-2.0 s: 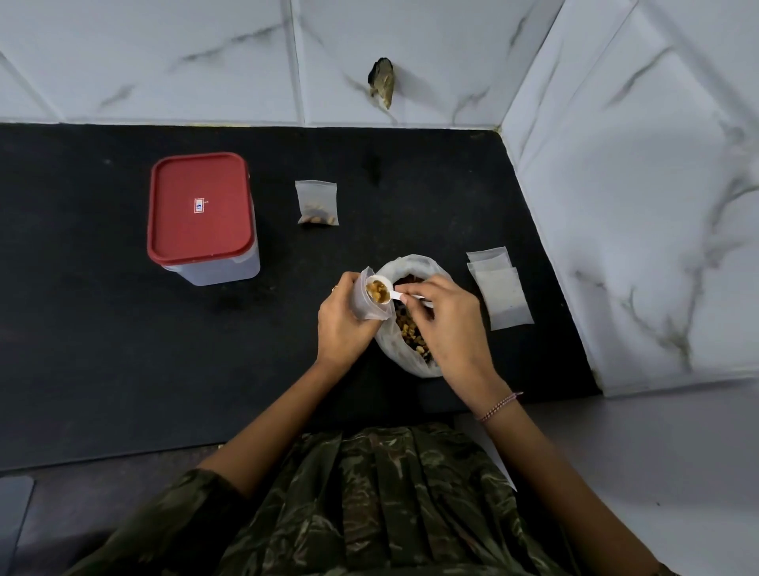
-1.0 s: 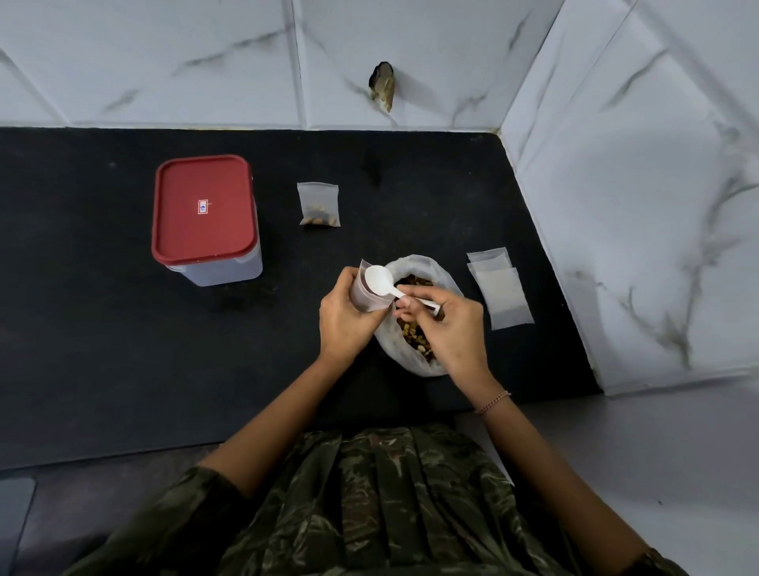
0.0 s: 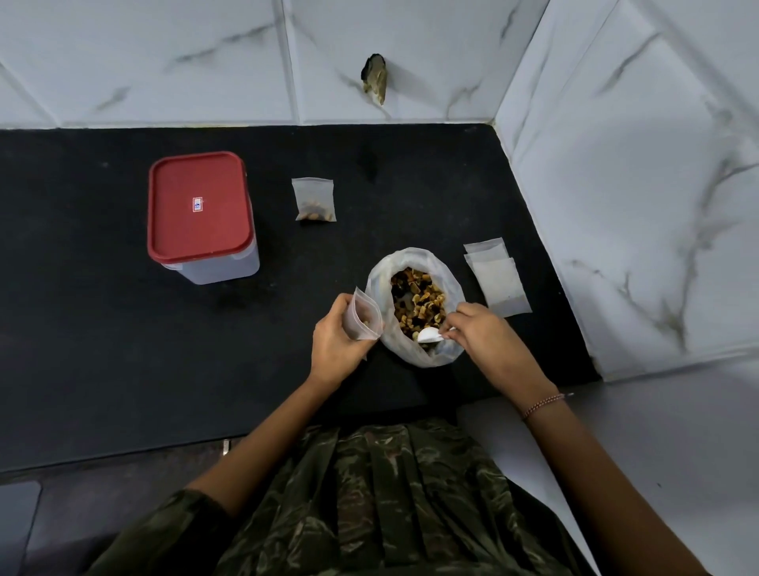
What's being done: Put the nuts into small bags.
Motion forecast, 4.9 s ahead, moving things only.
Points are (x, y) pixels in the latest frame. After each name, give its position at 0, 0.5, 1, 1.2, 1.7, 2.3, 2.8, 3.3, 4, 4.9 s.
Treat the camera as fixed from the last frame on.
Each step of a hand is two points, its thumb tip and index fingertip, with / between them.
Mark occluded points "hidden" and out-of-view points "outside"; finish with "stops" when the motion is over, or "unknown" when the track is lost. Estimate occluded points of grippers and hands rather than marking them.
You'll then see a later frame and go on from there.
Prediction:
white plastic measuring spoon: (435, 335) (436, 290) (428, 290) (427, 299) (427, 304) (426, 275) (394, 281) (383, 279) (443, 308) (414, 301)
small clear zip bag: (363, 317) (369, 327) (374, 331) (375, 330) (374, 329) (368, 305) (365, 294) (365, 287) (353, 309) (362, 316)
left hand: (382, 325)/(366, 312) (388, 337)/(373, 321) (389, 344)/(374, 318) (390, 343)/(375, 318) (392, 341)/(374, 320) (390, 310)/(373, 301) (389, 297)/(370, 286) (388, 291)/(366, 275) (374, 312)/(359, 307) (379, 317)/(369, 310)
right hand: (444, 330)/(440, 324) (446, 291)/(444, 286) (432, 283)/(432, 284) (432, 287)/(429, 286) (441, 291)/(436, 293) (450, 275)/(441, 274) (413, 269)/(407, 268) (404, 289)/(397, 276) (450, 305)/(448, 299) (424, 295)/(421, 292)

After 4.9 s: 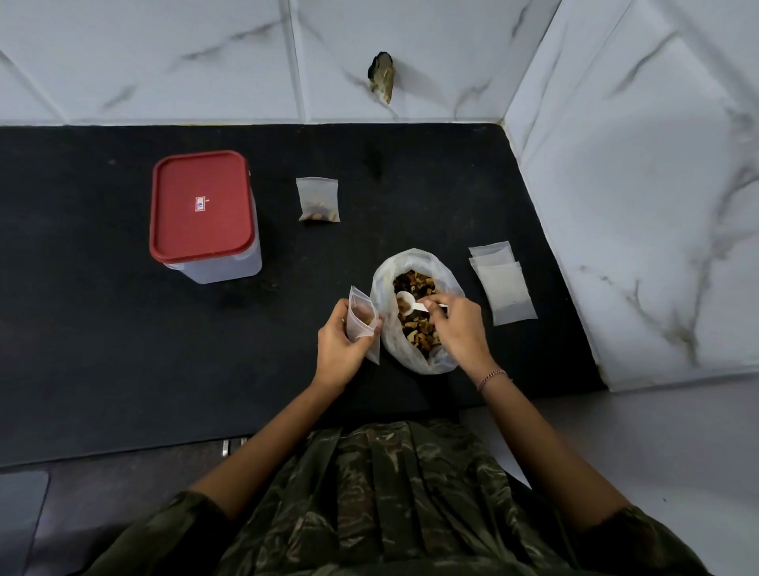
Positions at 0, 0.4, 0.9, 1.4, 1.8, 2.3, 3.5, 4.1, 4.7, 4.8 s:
white plastic measuring spoon: (416, 305) (417, 311) (414, 319) (425, 316) (435, 298) (382, 298) (368, 315) (353, 333) (351, 322) (351, 322)
small clear zip bag: (363, 319) (362, 320) (363, 325) (365, 326) (359, 318) (355, 310) (321, 307) (307, 305) (312, 287) (314, 283)
left hand: (380, 320)/(370, 314) (380, 322)/(371, 315) (379, 327)/(372, 324) (390, 329)/(371, 317) (391, 322)/(364, 303) (389, 306)/(363, 289) (350, 304)/(323, 294) (338, 303)/(307, 295) (354, 288)/(313, 279) (354, 286)/(312, 271)
right hand: (426, 299)/(423, 296) (426, 301)/(423, 299) (428, 304)/(424, 308) (446, 316)/(437, 314) (455, 303)/(446, 301) (404, 298)/(395, 291) (371, 340)/(372, 318) (361, 356)/(358, 333) (323, 318)/(336, 282) (328, 306)/(333, 282)

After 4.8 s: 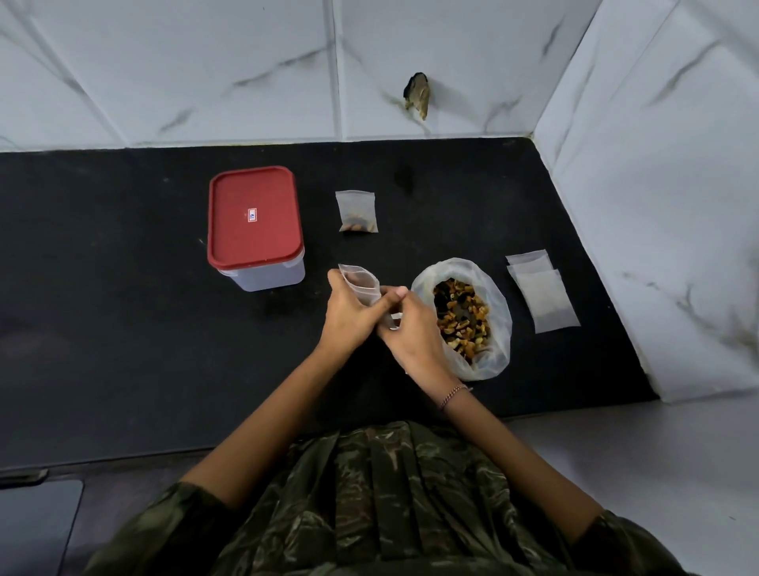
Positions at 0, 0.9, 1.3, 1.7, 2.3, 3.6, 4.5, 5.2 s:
small clear zip bag: (362, 289) (378, 253) (375, 249) (373, 247) (371, 238) (362, 223) (358, 217) (356, 219)
left hand: (402, 291)/(359, 277) (361, 237)/(367, 243) (365, 231)/(369, 228) (355, 227)/(364, 223) (343, 218)/(362, 225) (340, 218)/(335, 205) (354, 220)/(350, 200) (354, 222)/(340, 201)
right hand: (375, 311)/(379, 287) (377, 245)/(383, 241) (378, 229)/(374, 227) (375, 224)/(372, 220) (394, 215)/(379, 228) (374, 204)/(373, 204) (360, 228)/(360, 198) (364, 223)/(366, 197)

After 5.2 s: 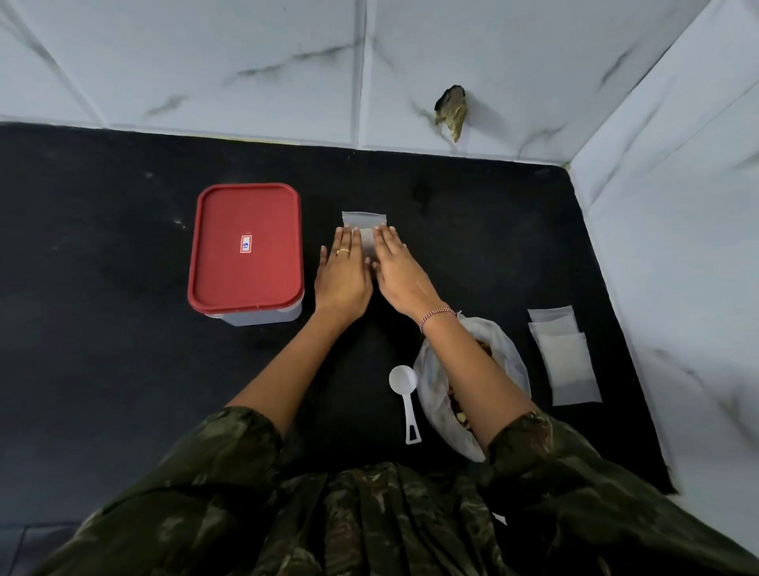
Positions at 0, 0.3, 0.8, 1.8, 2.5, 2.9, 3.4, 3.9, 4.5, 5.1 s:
small clear zip bag: (569, 368) (569, 368) (569, 368) (571, 362) (586, 328) (551, 316) (482, 322) (435, 321) (422, 319) (426, 305)
left hand: (363, 256)/(350, 228) (377, 263)/(363, 230) (466, 300)/(448, 262) (571, 381)/(557, 376) (568, 323)/(558, 319) (530, 298)/(535, 303) (465, 302)/(475, 303) (453, 346)/(411, 285) (448, 353)/(410, 286) (418, 294)/(413, 283)
right hand: (374, 259)/(379, 226) (391, 268)/(396, 231) (474, 302)/(481, 265) (580, 364)/(592, 354) (606, 327)/(599, 323) (568, 315)/(575, 321) (491, 312)/(498, 300) (446, 310)/(453, 306) (443, 316)/(438, 305) (435, 313)/(432, 298)

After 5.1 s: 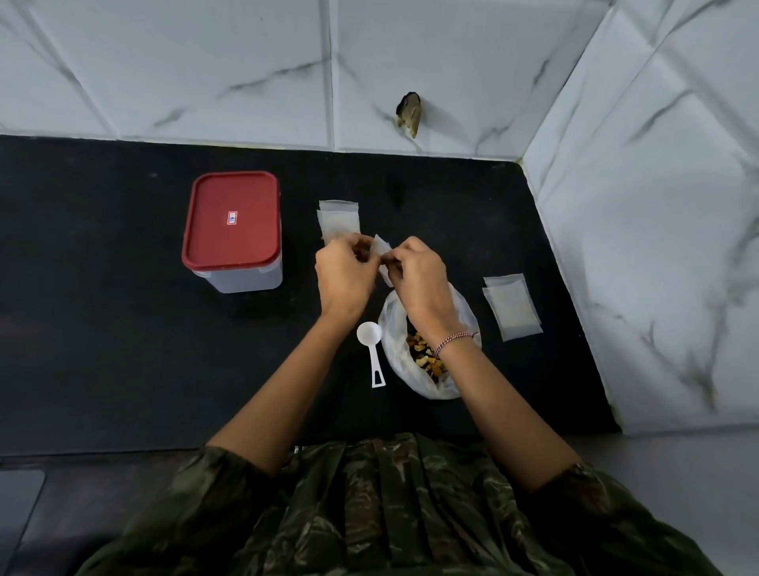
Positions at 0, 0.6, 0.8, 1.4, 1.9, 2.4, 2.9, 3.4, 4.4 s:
white plastic measuring spoon: (372, 349) (372, 349) (372, 349) (368, 349) (385, 327) (445, 318) (433, 334) (423, 333) (441, 324)
small clear zip bag: (382, 259) (379, 272) (355, 279) (334, 310) (325, 321) (364, 339) (385, 355) (390, 350) (381, 325)
left hand: (373, 247)/(370, 240) (386, 301)/(358, 233) (386, 297)/(359, 250) (366, 315)/(343, 297) (358, 323)/(337, 307) (391, 350)/(374, 327) (398, 359)/(389, 334) (396, 359)/(393, 336) (409, 335)/(385, 313)
right hand: (387, 261)/(386, 252) (384, 268)/(373, 254) (362, 270)/(348, 262) (363, 381)/(373, 356) (389, 345)/(391, 323) (455, 323)/(447, 316) (445, 329)/(439, 326) (432, 328)/(426, 328) (460, 333)/(450, 329)

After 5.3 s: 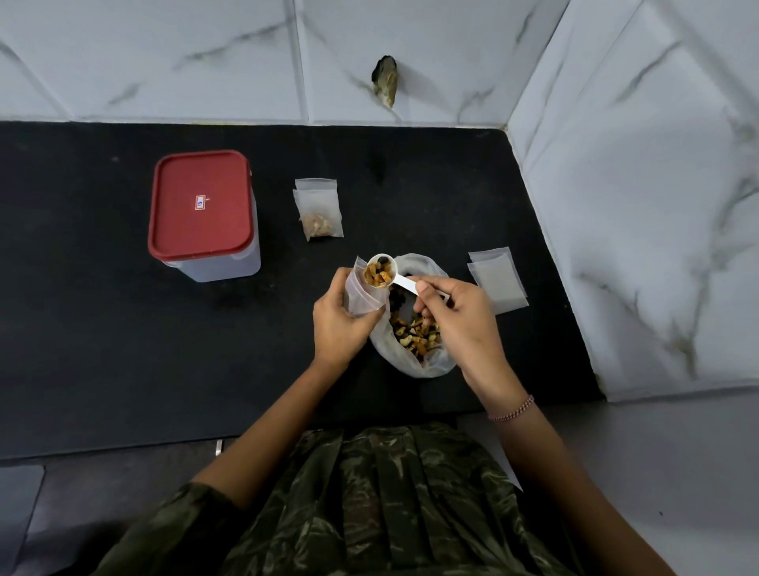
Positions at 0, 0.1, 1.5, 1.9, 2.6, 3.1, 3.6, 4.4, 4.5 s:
white plastic measuring spoon: (395, 279) (394, 278) (414, 291) (420, 312) (424, 328) (430, 303) (413, 316) (424, 287) (414, 284)
small clear zip bag: (364, 291) (364, 290) (350, 306) (360, 314) (362, 328) (360, 331) (368, 333) (356, 315) (356, 310)
left hand: (387, 295)/(372, 278) (387, 295)/(372, 276) (376, 307)/(359, 293) (388, 315)/(371, 303) (388, 329)/(373, 324) (382, 336)/(372, 326) (389, 339)/(380, 326) (384, 316)/(363, 305) (383, 311)/(365, 299)
right hand: (420, 280)/(408, 274) (417, 279)/(406, 274) (427, 305)/(422, 293) (439, 332)/(427, 304) (445, 352)/(436, 328) (440, 298)/(435, 290) (426, 306)/(422, 302) (446, 292)/(435, 289) (437, 286)/(428, 285)

